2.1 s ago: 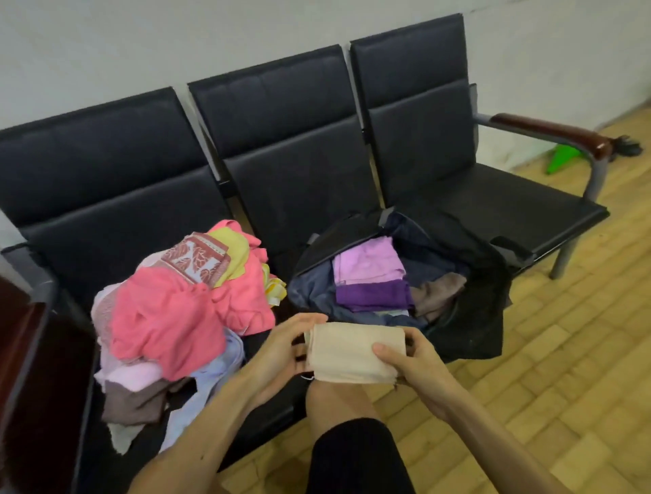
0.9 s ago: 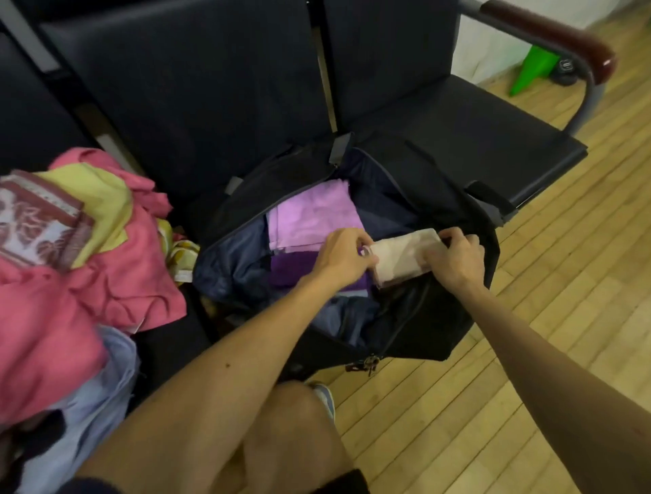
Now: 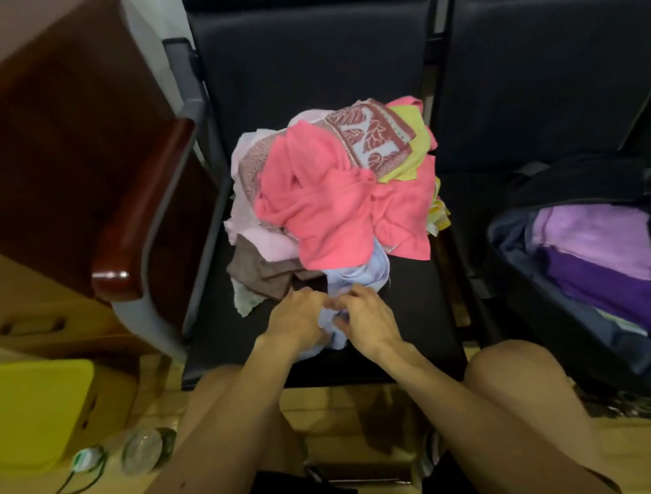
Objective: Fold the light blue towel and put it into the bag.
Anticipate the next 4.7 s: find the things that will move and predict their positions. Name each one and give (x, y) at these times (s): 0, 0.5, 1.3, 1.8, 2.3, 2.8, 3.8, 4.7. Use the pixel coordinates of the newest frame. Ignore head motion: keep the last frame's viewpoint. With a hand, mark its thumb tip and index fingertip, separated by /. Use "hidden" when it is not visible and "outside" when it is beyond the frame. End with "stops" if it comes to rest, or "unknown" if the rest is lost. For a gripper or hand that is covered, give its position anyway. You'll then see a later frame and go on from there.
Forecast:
light blue towel: (348, 290) (347, 296) (389, 337) (444, 315) (578, 287) (486, 289) (500, 424) (460, 353)
left hand: (333, 326)/(330, 318) (334, 329)/(330, 343) (499, 336)/(475, 309) unknown
right hand: (338, 315)/(329, 299) (346, 335)/(346, 335) unknown

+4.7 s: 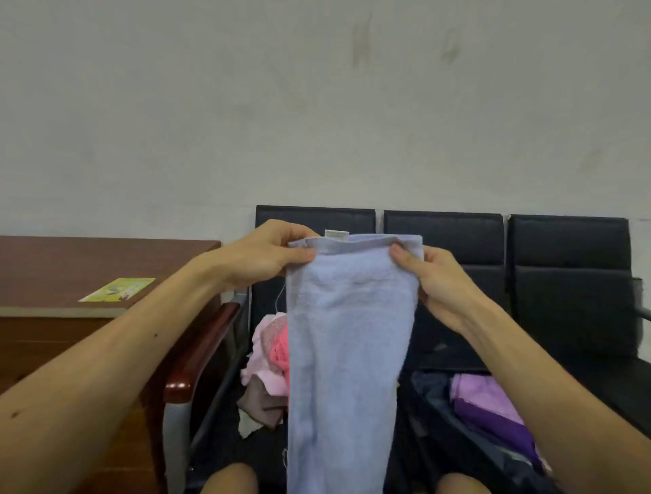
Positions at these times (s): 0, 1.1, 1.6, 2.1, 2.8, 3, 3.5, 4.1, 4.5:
light blue towel: (348, 362) (341, 400) (335, 422) (345, 420) (343, 429) (334, 421) (333, 367) (336, 364) (331, 366)
left hand: (315, 254)/(328, 256) (339, 318)/(345, 327) unknown

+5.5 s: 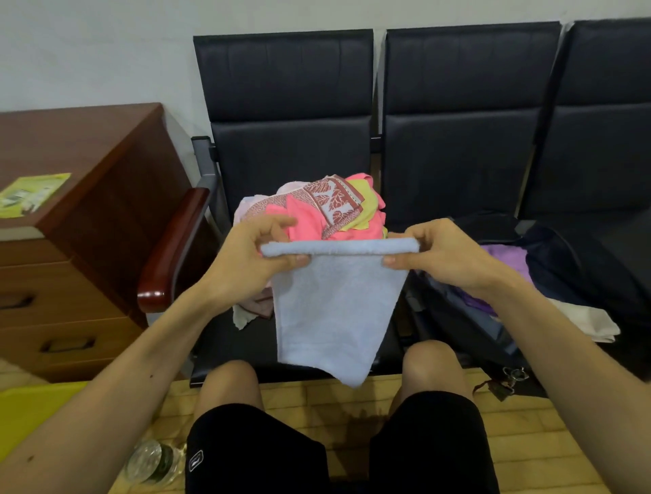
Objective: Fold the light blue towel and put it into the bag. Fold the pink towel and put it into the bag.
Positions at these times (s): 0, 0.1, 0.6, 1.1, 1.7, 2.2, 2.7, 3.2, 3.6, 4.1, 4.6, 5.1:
light blue towel: (336, 304) (343, 289) (332, 345) (339, 341) (321, 299) (336, 302) (339, 294) (421, 323) (493, 330) (510, 273) (492, 265) (504, 265)
left hand: (311, 260)/(289, 256) (309, 233)/(284, 242) (294, 255)/(298, 258) (306, 312)/(300, 286) (296, 277)/(297, 246) (304, 277)/(308, 261) (321, 232)/(322, 228) (367, 261)/(391, 279) (468, 310)/(466, 300) (487, 258)/(492, 265) (467, 254)/(464, 255) (416, 252)/(421, 247)
right hand: (384, 258)/(393, 258) (377, 265)/(374, 253) (362, 296)/(334, 309) (343, 312)/(344, 297) (361, 282)/(363, 245) (385, 264)/(391, 263) (396, 302)/(365, 285) (460, 286)/(422, 283) (537, 321)/(526, 310) (536, 268)/(530, 271) (517, 264)/(517, 259) (439, 267)/(436, 261)

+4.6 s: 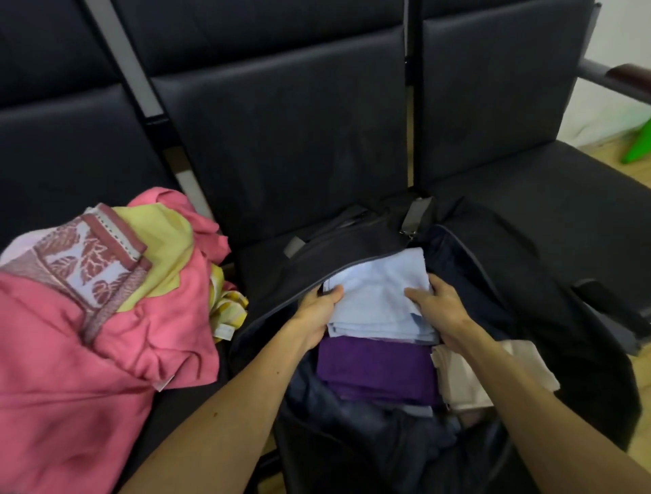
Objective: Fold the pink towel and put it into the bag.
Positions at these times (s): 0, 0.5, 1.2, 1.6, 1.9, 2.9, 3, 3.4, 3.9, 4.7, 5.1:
pink towel: (59, 392) (59, 392) (70, 381) (31, 406) outside outside outside outside outside outside hidden
left hand: (342, 286)/(342, 282) (204, 373)/(203, 371) outside outside outside unknown
right hand: (411, 290)/(410, 280) (257, 388)/(249, 379) outside outside outside unknown

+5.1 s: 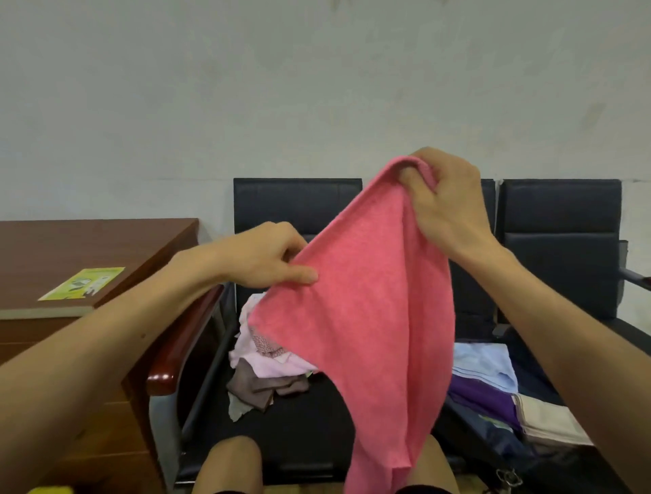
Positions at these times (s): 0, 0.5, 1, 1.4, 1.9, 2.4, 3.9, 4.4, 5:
pink towel: (371, 311) (347, 385) (335, 426) (327, 433) (314, 421) (314, 431) (318, 379) (328, 393) (306, 405)
left hand: (321, 277)/(297, 277) (258, 302)/(268, 304) (251, 350)/(259, 362) (267, 376)/(275, 384) (313, 384)/(323, 378) (334, 416)/(332, 378) (273, 317)/(275, 334) (300, 319)/(316, 321) (278, 319)/(288, 322)
right hand: (405, 162)/(393, 171) (416, 290)/(426, 300) (398, 360)/(390, 373) (377, 377)/(371, 387) (329, 382)/(328, 391) (330, 385)/(326, 391) (338, 310)/(358, 341) (359, 326)/(357, 348) (335, 446)/(326, 442)

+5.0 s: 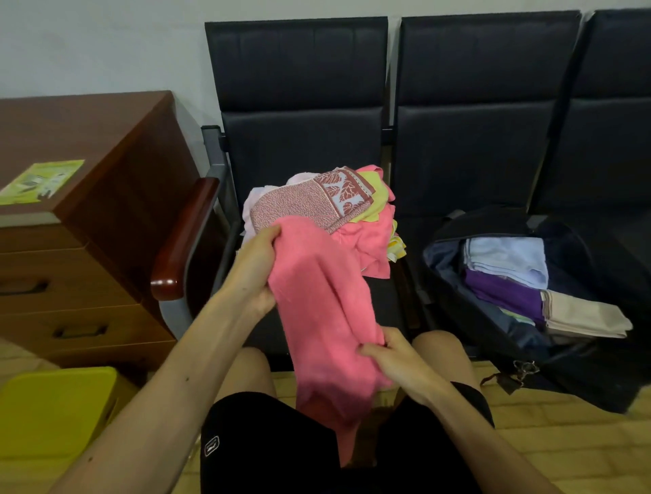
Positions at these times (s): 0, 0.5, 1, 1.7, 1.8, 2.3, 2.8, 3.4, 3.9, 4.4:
pink towel: (325, 321) (352, 319) (354, 334) (334, 330) (332, 326) (333, 294) (329, 295) (339, 304) (348, 323) (332, 347)
left hand: (285, 226)/(299, 228) (315, 287)/(331, 299) (330, 289)/(349, 288) (309, 260)/(308, 261) (315, 263)/(307, 259) (304, 236)/(297, 193) (293, 233)/(285, 199) (310, 250)/(294, 238) (303, 210)/(305, 210) (275, 229)/(266, 231)
right hand: (358, 356)/(349, 354) (359, 261)/(345, 251) (393, 243)/(349, 256) (362, 299)/(354, 287) (372, 280)/(381, 258) (370, 224)/(369, 191) (370, 230)/(370, 211) (394, 248)/(400, 244) (361, 314)/(361, 289) (351, 333)/(363, 346)

